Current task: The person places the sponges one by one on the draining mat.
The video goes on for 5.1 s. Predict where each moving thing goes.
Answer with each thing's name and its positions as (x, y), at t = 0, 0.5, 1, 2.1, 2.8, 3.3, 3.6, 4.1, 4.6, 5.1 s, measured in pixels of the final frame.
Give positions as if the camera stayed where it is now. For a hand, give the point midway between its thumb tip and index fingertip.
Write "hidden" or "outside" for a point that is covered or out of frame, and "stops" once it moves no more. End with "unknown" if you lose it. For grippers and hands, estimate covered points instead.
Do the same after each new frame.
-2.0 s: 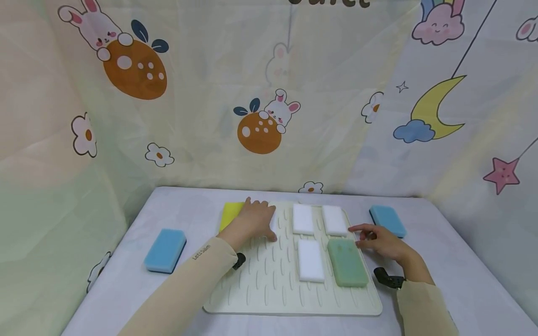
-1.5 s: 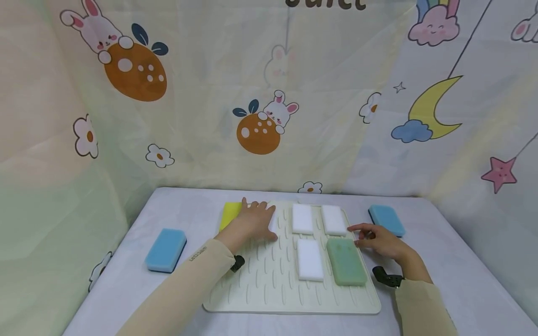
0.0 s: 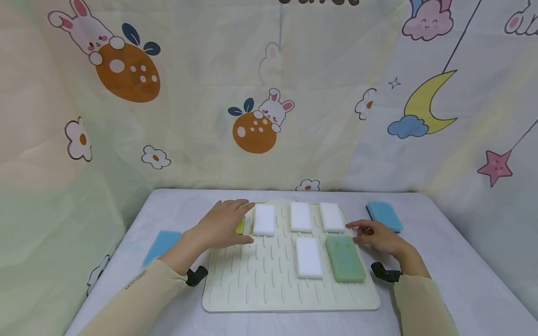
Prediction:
blue sponge: (163, 246) (163, 246) (163, 246) (163, 246) (167, 251) (168, 252) (168, 251) (173, 251) (180, 253) (188, 253)
left hand: (254, 223) (228, 226) (201, 232) (180, 254) (180, 256) (181, 256) (182, 255) (187, 253) (193, 253) (202, 253)

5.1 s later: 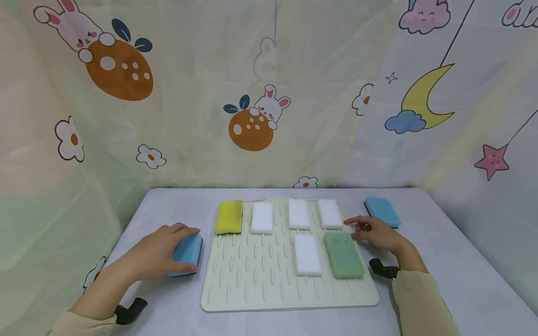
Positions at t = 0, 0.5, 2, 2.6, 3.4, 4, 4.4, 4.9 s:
blue sponge: (184, 254) (199, 255) (248, 255) (260, 256) stops
left hand: (199, 253) (213, 255) (262, 256) (275, 256) (278, 255) (277, 255) (266, 251) (235, 238)

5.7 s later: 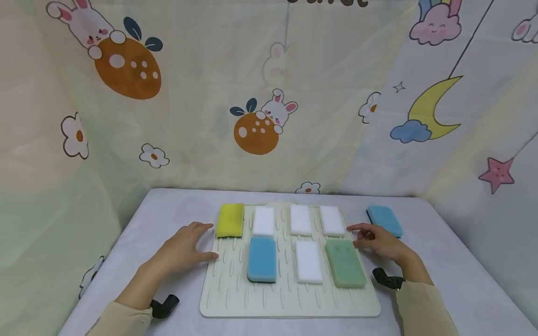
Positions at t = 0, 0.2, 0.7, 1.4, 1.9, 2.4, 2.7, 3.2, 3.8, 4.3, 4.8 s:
blue sponge: (384, 220) (384, 220) (384, 220) (384, 220) (385, 220) (384, 220) (384, 220) (383, 220) (382, 222) (381, 225) (364, 229)
right hand: (353, 238) (353, 236) (361, 228) (384, 210) (386, 217) (384, 218) (383, 219) (381, 219) (379, 220) (374, 222) (355, 224)

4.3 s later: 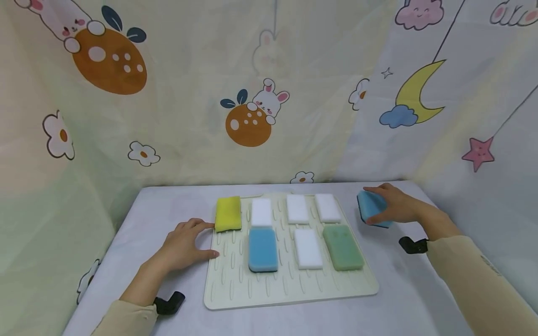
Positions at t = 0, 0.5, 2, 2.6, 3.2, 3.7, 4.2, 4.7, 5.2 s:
blue sponge: (375, 208) (360, 212) (285, 234) (259, 236) (235, 244) (226, 252) (226, 255) stops
right hand: (368, 206) (351, 208) (276, 236) (248, 238) (224, 244) (215, 253) (215, 258) (213, 261) (221, 250)

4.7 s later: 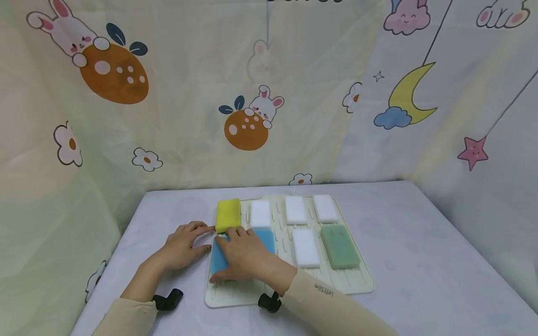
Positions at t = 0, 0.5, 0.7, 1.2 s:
right hand: (214, 260) (220, 250) (231, 240) (263, 215)

